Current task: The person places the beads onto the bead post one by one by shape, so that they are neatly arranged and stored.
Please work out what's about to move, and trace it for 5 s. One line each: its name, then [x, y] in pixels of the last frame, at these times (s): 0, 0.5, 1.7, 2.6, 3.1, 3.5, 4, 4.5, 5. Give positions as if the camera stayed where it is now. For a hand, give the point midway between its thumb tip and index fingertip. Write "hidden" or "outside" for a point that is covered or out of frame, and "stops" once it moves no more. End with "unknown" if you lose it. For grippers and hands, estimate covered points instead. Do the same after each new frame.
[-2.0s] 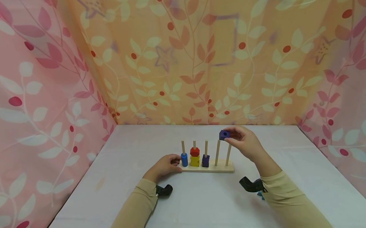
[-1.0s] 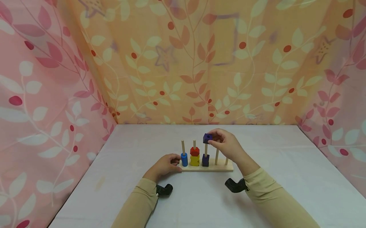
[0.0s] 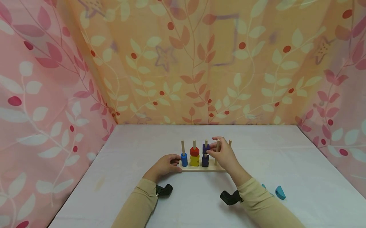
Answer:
teal semicircle bead: [280, 193] [280, 193] [280, 193] [280, 193] [281, 194] [280, 191] [281, 187] [276, 179] [251, 148]
right hand: [209, 145] [208, 154] [233, 154] [275, 177] [276, 187] [277, 188] [280, 184] [276, 181] [251, 151]

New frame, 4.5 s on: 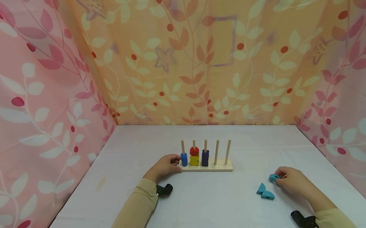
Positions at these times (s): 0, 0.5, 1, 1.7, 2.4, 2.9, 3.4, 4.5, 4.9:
teal semicircle bead: [274, 178] [250, 147] [229, 132] [217, 139] [216, 152] [215, 161] stops
right hand: [275, 180] [250, 150] [231, 134] [217, 141] [217, 153] [217, 162] [219, 161] [268, 192] [270, 198]

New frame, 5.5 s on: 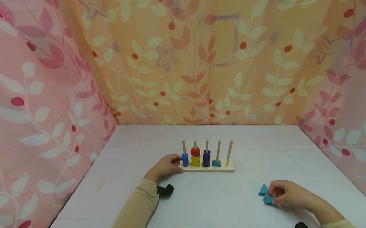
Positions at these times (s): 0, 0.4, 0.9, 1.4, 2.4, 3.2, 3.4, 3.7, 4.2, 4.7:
teal semicircle bead: [269, 199] [269, 193] [249, 156] [228, 136] [218, 145] [217, 160] stops
right hand: [271, 200] [270, 194] [249, 158] [229, 138] [221, 145] [219, 161] [219, 162] [220, 160] [237, 159] [258, 179]

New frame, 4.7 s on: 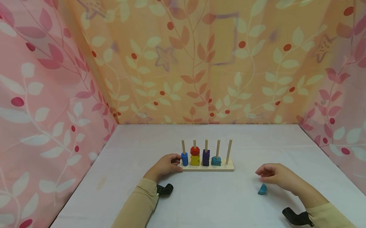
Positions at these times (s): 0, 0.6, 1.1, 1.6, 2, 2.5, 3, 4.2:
teal semicircle bead: [262, 189] [262, 188] [261, 187] [258, 178] [250, 151] [229, 135] [219, 137] [218, 146]
right hand: [257, 178] [263, 190] [261, 187] [259, 180] [251, 153] [231, 136] [220, 140] [219, 146]

